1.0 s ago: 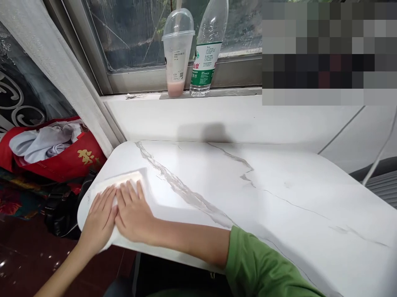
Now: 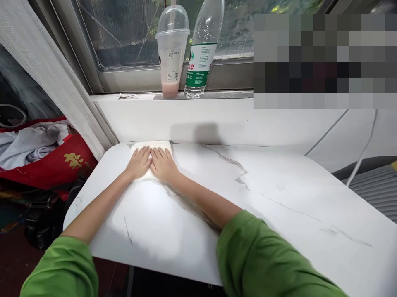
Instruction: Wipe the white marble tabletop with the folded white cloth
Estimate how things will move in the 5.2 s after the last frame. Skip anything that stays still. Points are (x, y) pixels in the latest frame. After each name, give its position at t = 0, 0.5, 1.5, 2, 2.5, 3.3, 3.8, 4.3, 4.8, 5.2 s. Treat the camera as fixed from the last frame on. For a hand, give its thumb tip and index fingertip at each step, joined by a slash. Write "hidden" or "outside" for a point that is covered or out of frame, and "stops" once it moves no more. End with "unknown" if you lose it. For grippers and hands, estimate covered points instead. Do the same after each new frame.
folded white cloth: (151, 160) (191, 238) (218, 201) (239, 207) (233, 163) (290, 195) (271, 165) (369, 270) (347, 213) (308, 172)
left hand: (151, 159)/(152, 151) (198, 235)/(202, 205) (222, 197)/(219, 178) (251, 206)/(245, 183) (238, 162)/(235, 151) (303, 197)/(297, 179) (284, 166)/(278, 154) outside/(374, 238) (375, 222)/(356, 194) (328, 175)/(319, 161)
right hand: (153, 162)/(152, 152) (199, 242)/(187, 211) (222, 203)/(215, 180) (251, 201)/(242, 179) (240, 161)/(234, 151) (304, 192)/(287, 172) (284, 164)/(273, 152) (394, 277)/(377, 236) (364, 214)/(343, 188) (326, 171)/(311, 157)

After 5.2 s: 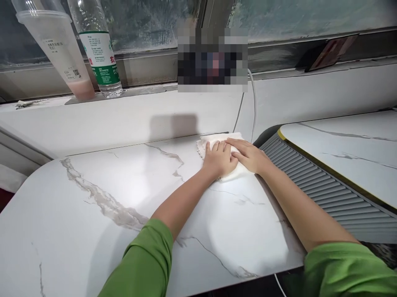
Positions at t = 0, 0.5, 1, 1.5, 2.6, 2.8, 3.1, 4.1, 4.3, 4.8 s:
folded white cloth: (223, 155) (223, 176) (210, 235) (175, 155) (156, 200) (151, 163) (151, 162) (131, 179) (130, 166) (131, 197)
left hand: (233, 156)/(228, 144) (231, 180)/(228, 163) (217, 245)/(216, 212) (175, 152)/(177, 144) (159, 194)/(161, 175) (150, 159)/(154, 152) (150, 160)/(153, 151) (133, 179)/(138, 167) (129, 163)/(135, 157) (131, 196)/(136, 182)
right hand: (233, 152)/(225, 142) (233, 173)/(226, 159) (216, 232)/(210, 204) (177, 149)/(173, 143) (163, 190)/(157, 174) (156, 156)/(152, 148) (155, 158)/(153, 149) (133, 173)/(133, 170) (133, 160)/(132, 158) (133, 194)/(133, 180)

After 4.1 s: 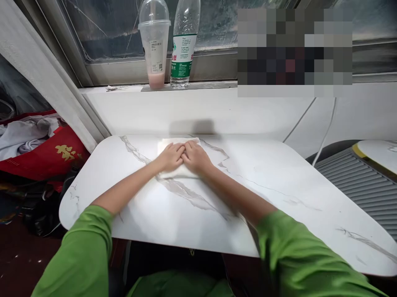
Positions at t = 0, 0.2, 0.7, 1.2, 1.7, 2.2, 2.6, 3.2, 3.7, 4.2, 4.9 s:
folded white cloth: (179, 158) (178, 148) (179, 172) (158, 196) (152, 147) (117, 214) (102, 175) (147, 175) (176, 196) (185, 151) (217, 205)
left hand: (182, 158)/(187, 150) (179, 145)/(183, 141) (181, 171)/(185, 161) (155, 191)/(163, 180) (150, 144)/(154, 141) (116, 213)/(124, 195) (100, 172)/(107, 163) (151, 175)/(152, 163) (183, 195)/(185, 178) (188, 150)/(189, 141) (226, 204)/(230, 185)
right hand: (184, 153)/(182, 151) (182, 142)/(180, 141) (184, 169)/(182, 159) (160, 193)/(158, 178) (153, 147)/(153, 139) (115, 217)/(113, 195) (98, 179)/(101, 162) (153, 180)/(149, 164) (184, 197)/(176, 175) (191, 152)/(186, 141) (226, 204)/(217, 179)

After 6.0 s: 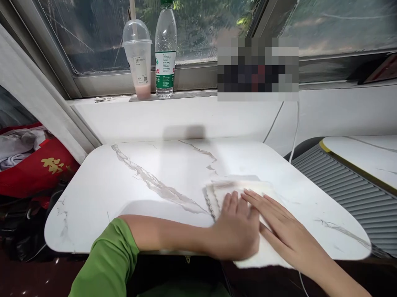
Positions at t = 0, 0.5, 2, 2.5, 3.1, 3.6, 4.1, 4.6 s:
folded white cloth: (245, 221) (234, 160) (250, 155) (245, 177) (222, 174) (206, 154) (211, 224) (196, 173)
left hand: (254, 227)/(252, 200) (237, 162)/(239, 151) (256, 154)/(254, 145) (251, 179)/(250, 166) (228, 170)/(227, 161) (208, 152)/(207, 144) (217, 222)/(216, 198) (199, 169)/(198, 158)
right hand: (252, 218)/(242, 193) (237, 157)/(230, 147) (259, 153)/(255, 142) (251, 178)/(250, 165) (230, 170)/(226, 161) (212, 152)/(209, 145) (219, 215)/(210, 199) (201, 166)/(194, 156)

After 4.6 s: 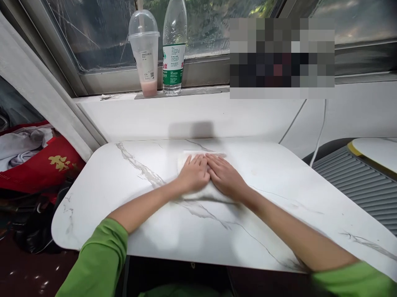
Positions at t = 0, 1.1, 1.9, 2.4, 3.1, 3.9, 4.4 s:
folded white cloth: (203, 175) (199, 221) (186, 163) (151, 217) (155, 160) (115, 187) (122, 155)
left hand: (207, 170)/(206, 158) (201, 218)/(203, 197) (184, 163)/(187, 155) (152, 212)/(156, 194) (154, 155)/(157, 153) (114, 180)/(117, 177) (120, 150)/(122, 145)
right hand: (209, 167)/(201, 156) (202, 212)/(192, 190) (188, 161)/(186, 151) (154, 210)/(147, 190) (158, 153)/(154, 148) (115, 186)/(115, 171) (120, 153)/(122, 145)

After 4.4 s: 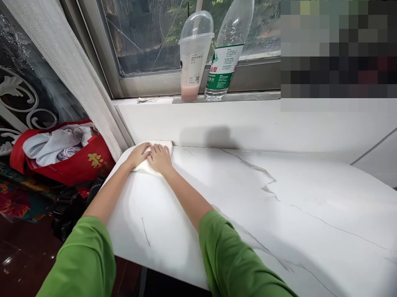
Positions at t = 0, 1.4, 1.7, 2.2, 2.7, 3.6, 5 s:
folded white cloth: (151, 157) (192, 173) (221, 242) (238, 186) (241, 175) (293, 177) (362, 187)
left hand: (150, 152)/(151, 147) (190, 168)/(189, 159) (226, 237)/(217, 207) (239, 182)/(238, 170) (245, 176)/(251, 165) (304, 175)/(292, 161) (382, 192)/(376, 175)
right hand: (150, 155)/(151, 147) (194, 172)/(188, 161) (228, 243)/(210, 214) (242, 185)/(229, 171) (248, 177)/(237, 168) (309, 175)/(295, 162) (387, 185)/(361, 168)

